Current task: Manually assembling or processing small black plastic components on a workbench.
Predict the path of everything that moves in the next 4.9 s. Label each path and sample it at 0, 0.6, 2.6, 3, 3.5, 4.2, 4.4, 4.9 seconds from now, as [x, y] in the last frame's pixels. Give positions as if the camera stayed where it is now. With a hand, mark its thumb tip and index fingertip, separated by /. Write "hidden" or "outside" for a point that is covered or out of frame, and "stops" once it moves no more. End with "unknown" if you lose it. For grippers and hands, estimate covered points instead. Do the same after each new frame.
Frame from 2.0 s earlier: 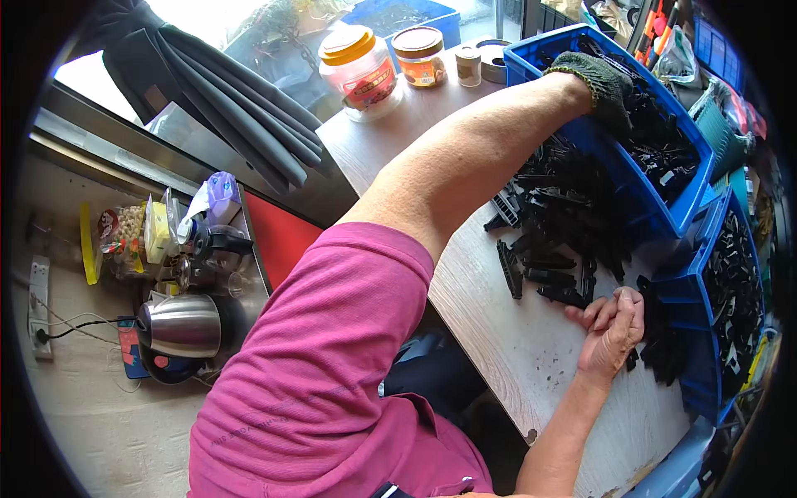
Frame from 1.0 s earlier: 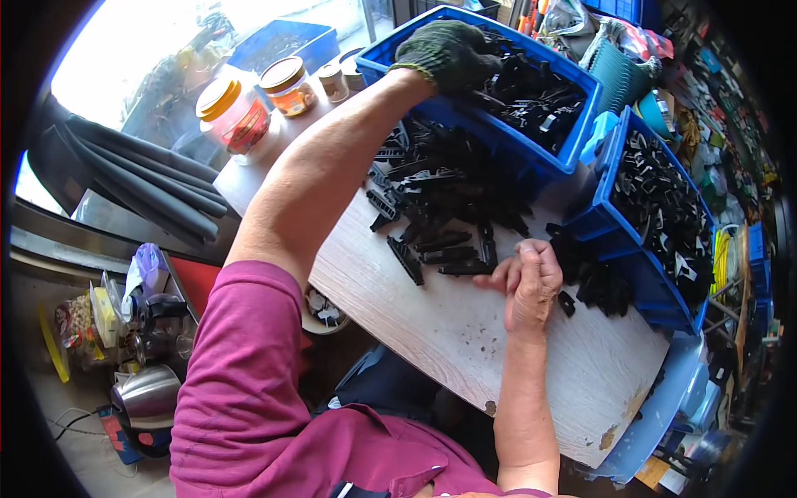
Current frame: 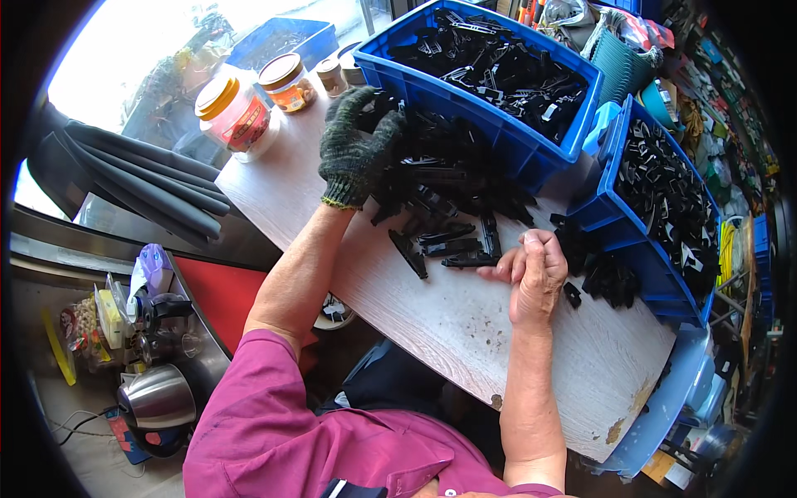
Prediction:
handful of black plastic parts: [377, 115] [401, 138] hidden hidden hidden hidden hidden hidden
handful of black plastic parts: hidden hidden [490, 63] [501, 63] [485, 57] [476, 34] [469, 33] [406, 119]
left hand: [393, 118]/[377, 96] [387, 141]/[386, 114] [506, 60]/[499, 33] [505, 81]/[497, 57] [500, 70]/[493, 59] [474, 34]/[476, 21] [464, 28]/[467, 10] [401, 109]/[406, 89]

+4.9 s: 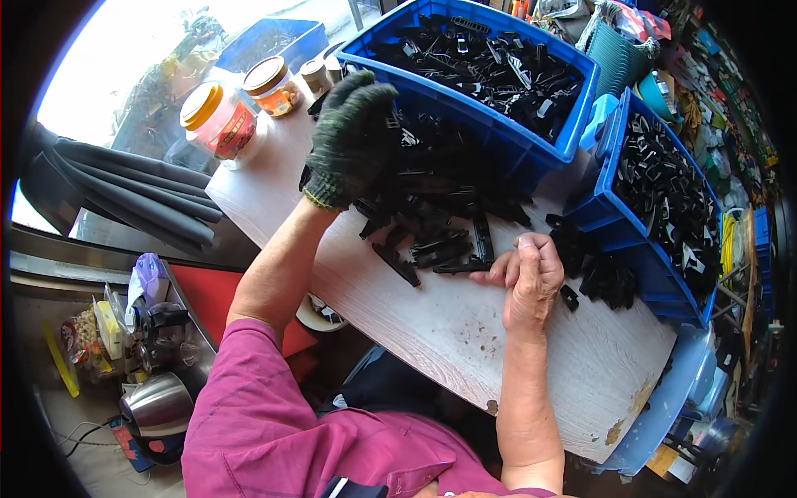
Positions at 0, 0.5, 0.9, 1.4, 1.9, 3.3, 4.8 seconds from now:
handful of black plastic parts: hidden hidden hidden [466, 70] [470, 57] [381, 137] hidden
left hand: [388, 110]/[391, 90] [386, 111]/[375, 76] [458, 74]/[459, 37] [462, 82]/[465, 65] [472, 62]/[468, 46] [381, 107]/[369, 80] [523, 107]/[529, 99]

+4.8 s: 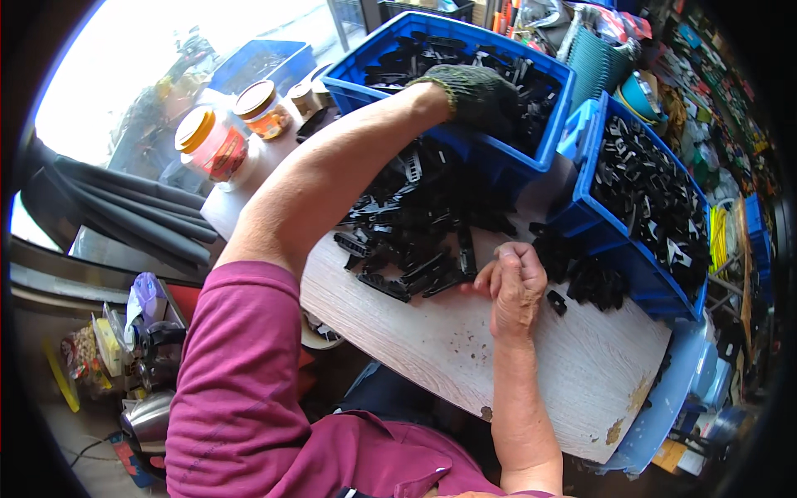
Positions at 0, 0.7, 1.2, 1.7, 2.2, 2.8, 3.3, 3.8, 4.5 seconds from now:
handful of black plastic parts: [516, 118] [531, 128] [541, 131] [526, 95] [409, 68] [378, 143] [399, 163] hidden hidden
left hand: [504, 121]/[510, 112] [476, 134]/[489, 126] [506, 126]/[508, 113] [530, 114]/[527, 102] [431, 36]/[419, 21] [386, 123]/[379, 106] [400, 133]/[397, 115] [530, 93]/[512, 56] [525, 112]/[525, 83]

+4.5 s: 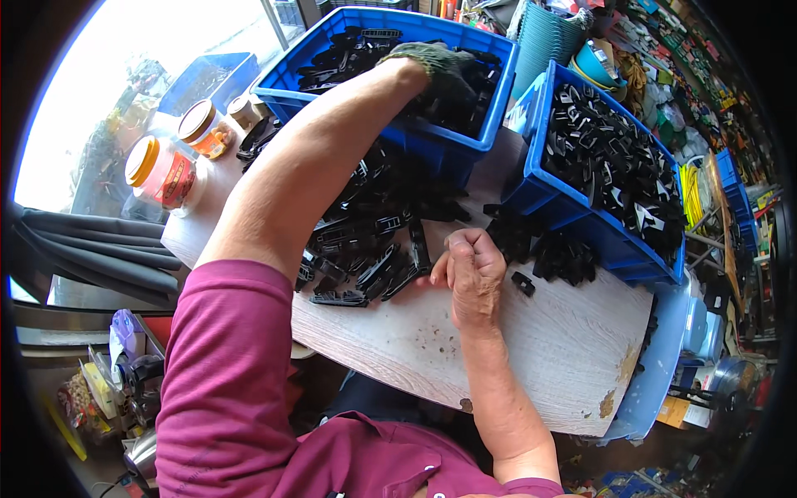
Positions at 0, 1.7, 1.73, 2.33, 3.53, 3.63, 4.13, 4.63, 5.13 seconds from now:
long black plastic part: [340, 299] [340, 299] [340, 299] [340, 299] [340, 299] [340, 299] [340, 299] [340, 299] [361, 323]
handful of black plastic parts: [464, 97] [471, 79] [481, 77] [483, 23] [370, 184] [369, 188] [344, 193] stops
left hand: [467, 92]/[465, 63] [475, 62]/[471, 46] [480, 64]/[478, 46] [435, 87]/[437, 55] [375, 164]/[372, 127] [377, 167]/[369, 129] [258, 156]/[250, 133] [351, 324]/[351, 305] [359, 322]/[367, 309]
right hand: [453, 234]/[445, 247] [467, 234]/[455, 245] [472, 234]/[459, 245] [476, 235]/[467, 246] [465, 232]/[454, 247] [475, 230]/[462, 244] [466, 230]/[455, 244] [466, 227]/[458, 242] [451, 226]/[451, 238]

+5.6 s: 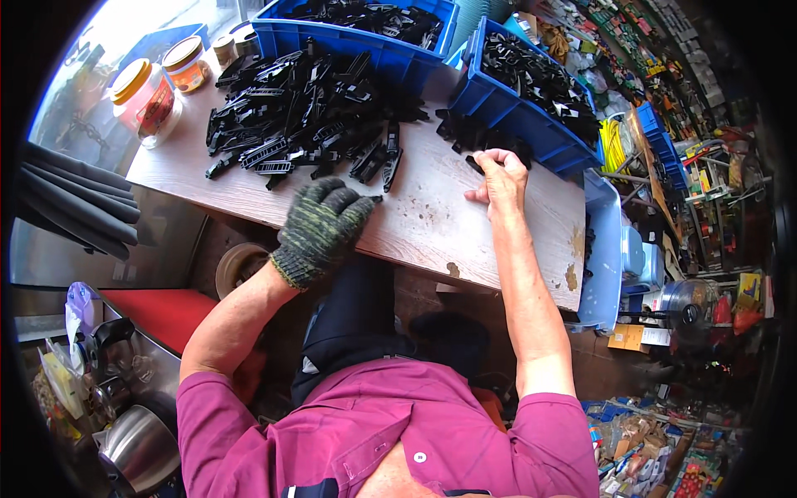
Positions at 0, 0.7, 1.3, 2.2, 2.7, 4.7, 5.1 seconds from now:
long black plastic part: [371, 200] [422, 208] [425, 202] [416, 208] [414, 207] hidden hidden
small black plastic clip: [474, 163] [474, 160] [475, 161] [478, 174] [435, 212] hidden hidden
left hand: [357, 216]/[372, 198] [403, 223]/[423, 206] [402, 217]/[427, 198] [415, 219]/[416, 194] [437, 238]/[432, 209] [460, 224]/[460, 203] [463, 228]/[463, 206]
right hand: [477, 150]/[484, 154] [465, 165]/[479, 161] [467, 167]/[478, 155] [477, 161]/[476, 172] [441, 206]/[433, 208] [475, 215]/[468, 234] [478, 216]/[473, 238]

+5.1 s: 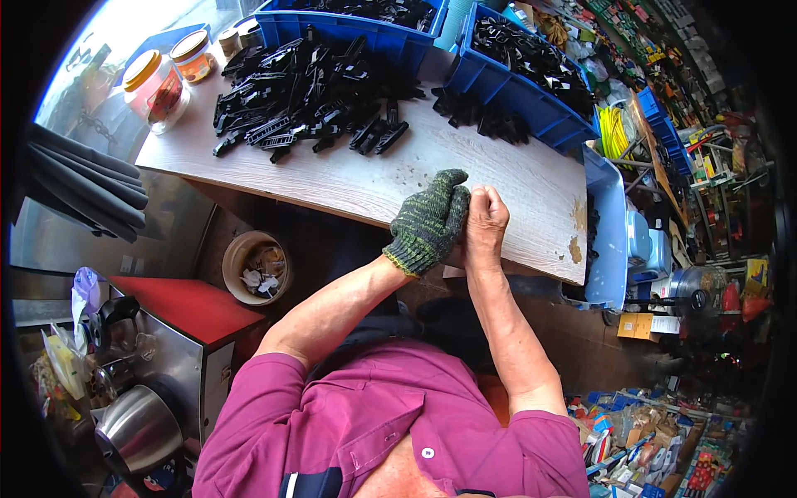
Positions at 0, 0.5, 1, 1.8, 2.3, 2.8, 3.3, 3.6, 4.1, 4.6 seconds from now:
small black plastic clip: hidden hidden hidden hidden hidden [511, 138] [507, 135] [501, 141] [512, 149] [473, 180]
left hand: [460, 195]/[459, 174] [455, 202]/[453, 188] [454, 197]/[454, 187] [464, 218]/[466, 199] [460, 218]/[467, 198] [459, 219]/[468, 200] [461, 219]/[469, 199] [462, 219]/[468, 199] [465, 218]/[470, 196] [467, 196]/[477, 164]
right hand: [475, 184]/[471, 206] [462, 197]/[459, 188] [455, 198]/[461, 185] [544, 163]/[546, 167] [500, 142]/[505, 140] [498, 134]/[510, 130] [494, 133]/[507, 126] [497, 143]/[507, 138] [503, 146]/[512, 149] [476, 176]/[472, 179]

